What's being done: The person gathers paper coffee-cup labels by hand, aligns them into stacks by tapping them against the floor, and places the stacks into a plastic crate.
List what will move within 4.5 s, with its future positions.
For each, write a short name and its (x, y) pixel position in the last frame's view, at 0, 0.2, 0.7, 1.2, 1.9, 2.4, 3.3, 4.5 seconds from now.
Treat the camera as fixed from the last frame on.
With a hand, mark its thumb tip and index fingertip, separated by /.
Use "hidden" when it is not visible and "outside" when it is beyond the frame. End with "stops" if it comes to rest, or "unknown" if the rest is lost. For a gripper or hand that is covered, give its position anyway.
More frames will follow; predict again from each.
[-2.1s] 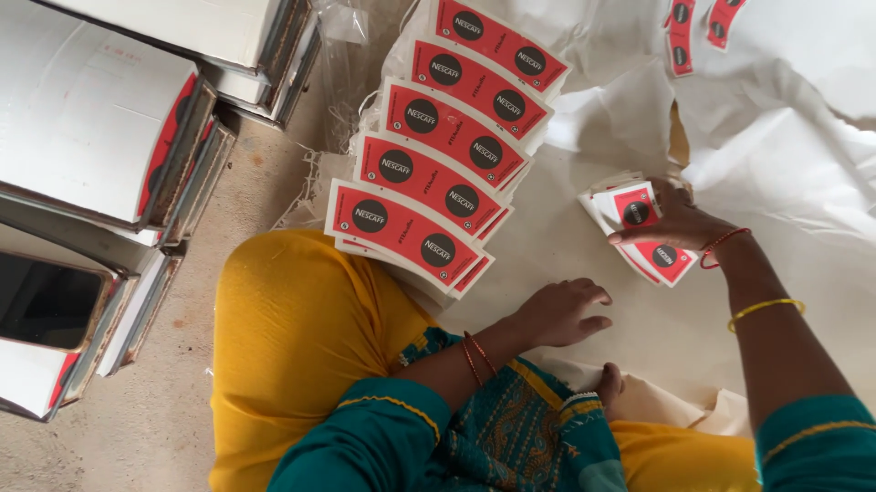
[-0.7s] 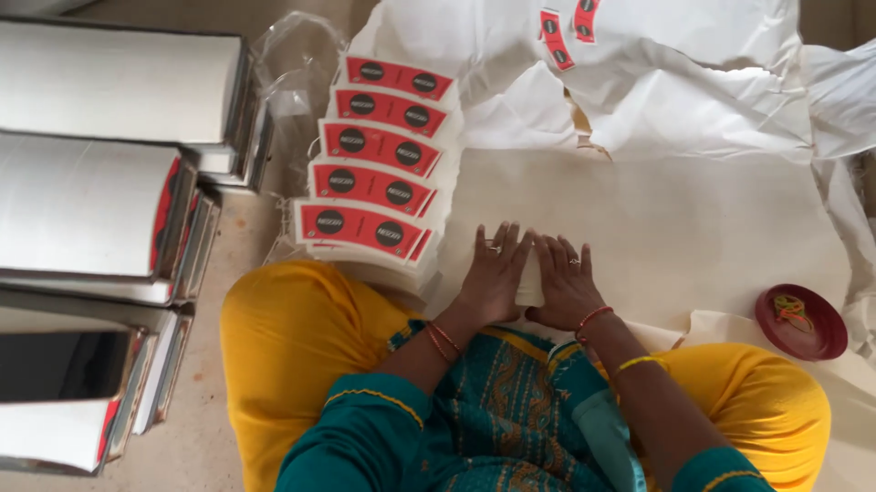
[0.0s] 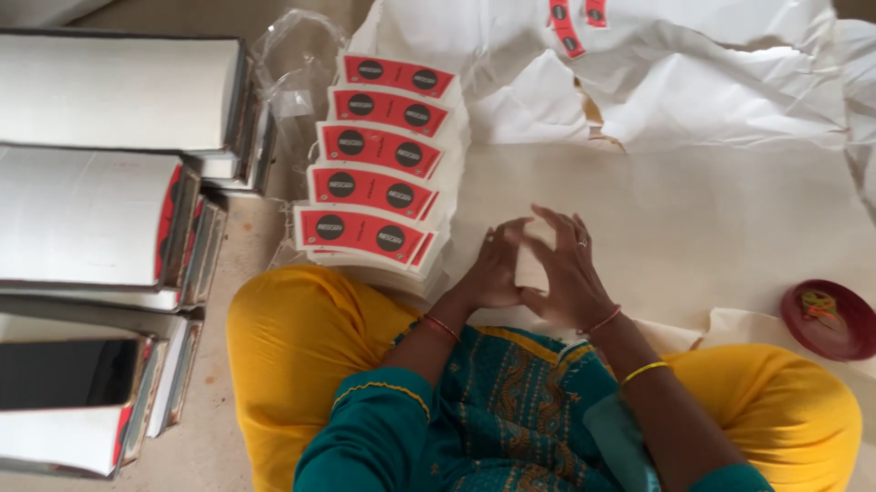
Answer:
squared stack of red Nescafe cup labels: (531, 262) (537, 258) (528, 256) (518, 252) (526, 246) (613, 191) (635, 195) (635, 195)
left hand: (538, 293)/(530, 220) (521, 283)/(530, 219) (512, 287)/(520, 212) (488, 276)/(493, 207) (495, 265)/(501, 202) (516, 228)/(509, 189) (257, 145)/(235, 128) (398, 176)/(324, 88)
right hand: (526, 294)/(515, 226) (541, 295)/(539, 217) (524, 293)/(532, 220) (531, 291)/(540, 218) (535, 290)/(545, 217) (639, 204)/(631, 202) (570, 218)/(567, 206) (420, 242)/(417, 250)

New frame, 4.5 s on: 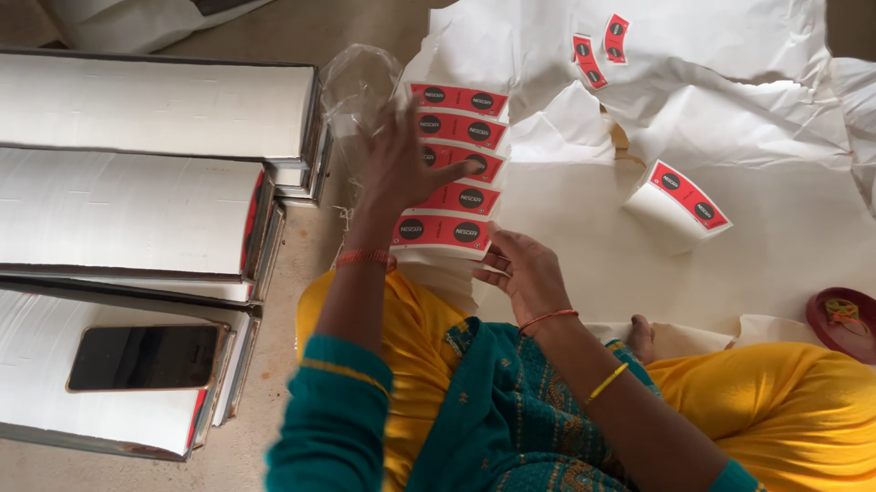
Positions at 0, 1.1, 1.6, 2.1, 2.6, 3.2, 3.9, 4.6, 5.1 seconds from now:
large five-row block of Nescafe cup labels: (454, 171) (454, 171) (454, 171) (454, 171) (454, 171) (448, 162) (459, 168) (483, 173) (482, 170)
left hand: (473, 176)/(414, 99) (505, 214)/(497, 110) (502, 211)/(496, 110) (365, 128)/(365, 103) (348, 190)/(371, 204) (360, 190)/(376, 203) (401, 229)/(397, 211) (426, 208)/(434, 212) (534, 177)/(516, 138)
right hand: (495, 229)/(489, 240) (470, 229)/(492, 255) (467, 227)/(490, 256) (548, 254)/(538, 281) (524, 263)/(519, 280) (472, 304)/(490, 264) (491, 299)/(509, 265) (541, 286)/(556, 248) (571, 227)/(569, 221)

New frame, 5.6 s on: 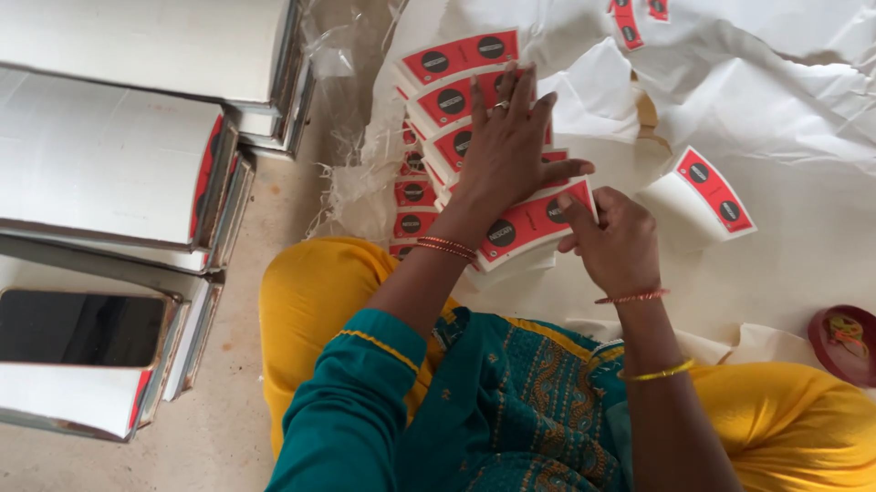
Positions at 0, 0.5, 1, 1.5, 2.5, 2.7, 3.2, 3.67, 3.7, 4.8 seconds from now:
loose red Nescafe cup label: (531, 223) (534, 226) (534, 231) (534, 256) (603, 251) stops
left hand: (592, 175)/(544, 96) (591, 178)/(544, 94) (577, 187)/(536, 80) (567, 179)/(521, 73) (571, 184)/(523, 75) (569, 182)/(521, 79) (572, 176)/(522, 78) (574, 174)/(522, 81) (574, 174)/(522, 81) (537, 113)/(494, 51)
right hand: (564, 200)/(570, 218) (567, 205)/(573, 226) (562, 208)/(575, 225) (580, 266)/(592, 297) (595, 238)/(597, 229) (594, 212)/(591, 217) (581, 195)/(581, 204) (583, 196)/(575, 215) (582, 195)/(573, 216) (574, 229)/(580, 220)

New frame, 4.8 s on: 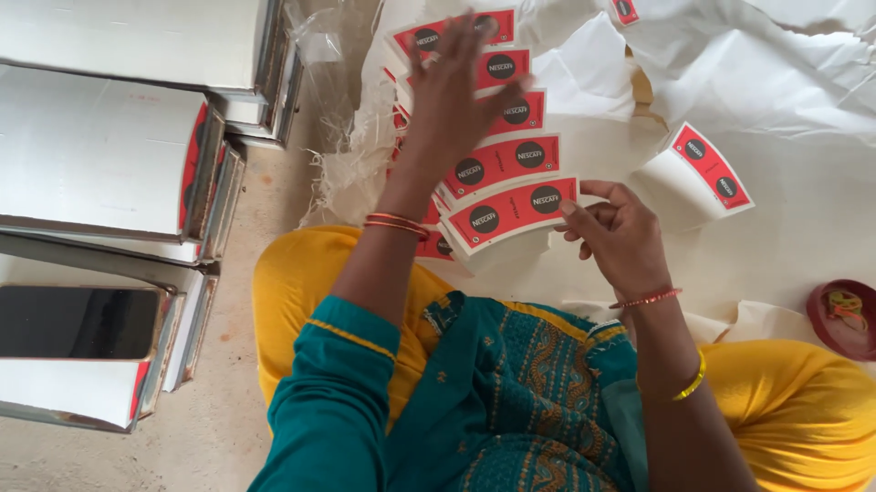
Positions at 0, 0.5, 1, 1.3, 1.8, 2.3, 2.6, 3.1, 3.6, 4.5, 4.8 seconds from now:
bunch of red Nescafe cup labels: hidden hidden hidden hidden hidden hidden hidden (468, 116) (451, 85) (463, 209) (458, 233)
left hand: (530, 85)/(488, 21) (411, 52)/(365, 11) (404, 44)/(385, 26) (404, 43)/(385, 25) (402, 40)/(383, 26) (398, 41)/(383, 22) (393, 34)/(386, 25) (383, 18)/(390, 23) (362, 11)/(353, 21) (450, 256)/(434, 246) (426, 281)/(406, 264)
right hand: (567, 204)/(573, 196) (569, 200)/(592, 178) (571, 171)/(589, 145) (570, 147)/(591, 123) (561, 138)/(571, 115) (537, 169)/(559, 119) (488, 204)/(458, 144) (483, 177)/(463, 164) (508, 147)/(487, 126) (482, 151)/(475, 109) (467, 162)/(470, 116)

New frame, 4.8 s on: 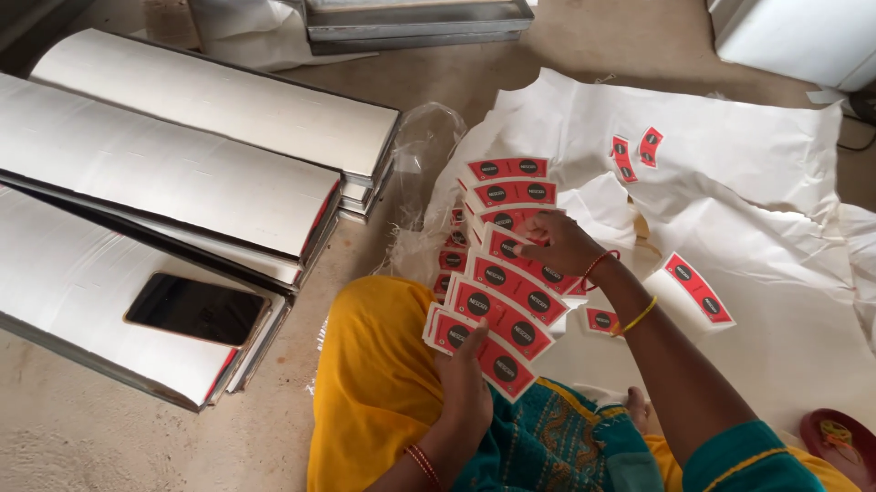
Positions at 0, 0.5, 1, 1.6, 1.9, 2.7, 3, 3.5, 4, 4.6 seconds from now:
bunch of red Nescafe cup labels: (504, 303) (515, 283) (566, 283) (568, 280) (558, 277) (518, 279) (560, 254) (563, 273) (579, 289) (586, 291)
left hand: (481, 326)/(461, 317) (508, 292)/(502, 282) (529, 276)/(528, 268) (537, 272)/(537, 257) (523, 273)/(522, 264) (467, 240)/(496, 231) (542, 257)/(535, 232) (568, 275)/(557, 249) (559, 270)/(574, 282) (557, 272)/(569, 286)
right hand: (517, 256)/(521, 229) (543, 253)/(550, 231) (620, 241)/(613, 243) (629, 250)/(613, 240) (628, 245)/(623, 247) (535, 247)/(544, 245) (572, 255)/(596, 232) (585, 276)/(600, 265) (625, 272)/(612, 271) (633, 273)/(623, 284)

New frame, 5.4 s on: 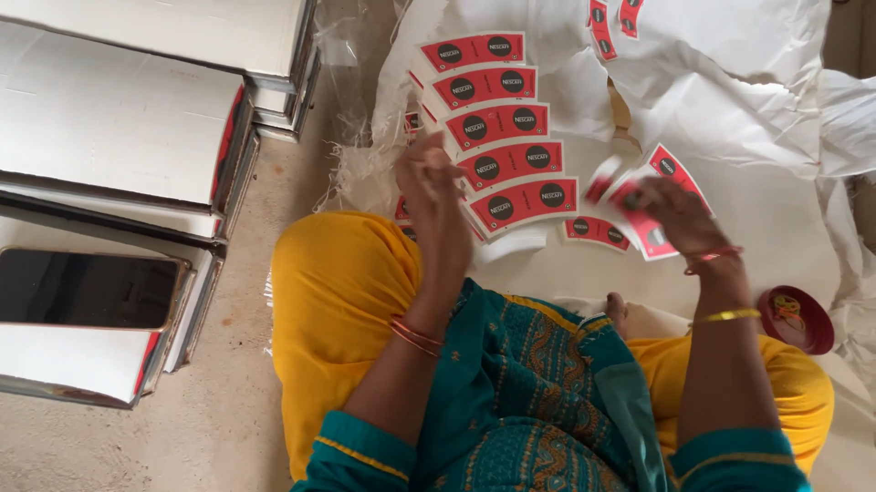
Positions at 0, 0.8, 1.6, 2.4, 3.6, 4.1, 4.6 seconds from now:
bunch of red Nescafe cup labels: (641, 212) (583, 226) stops
fanned strip of red Nescafe cup labels: hidden hidden (519, 170) (478, 168) (425, 139) (433, 145) (453, 151)
thin stack of red Nescafe cup labels: hidden hidden hidden (510, 89) (480, 83) (630, 107) (609, 231)
left hand: (443, 160)/(445, 141) (471, 176)/(450, 149) (494, 193)/(453, 163) (461, 223)/(451, 203) (409, 140)/(409, 126) (400, 150)/(397, 134) (417, 153)/(413, 137)
right hand: (654, 219)/(625, 195) (588, 189)/(585, 188) (579, 181)/(579, 169) (568, 220)/(571, 213) (500, 121)/(510, 86) (623, 127)/(624, 120) (612, 193)/(613, 179)

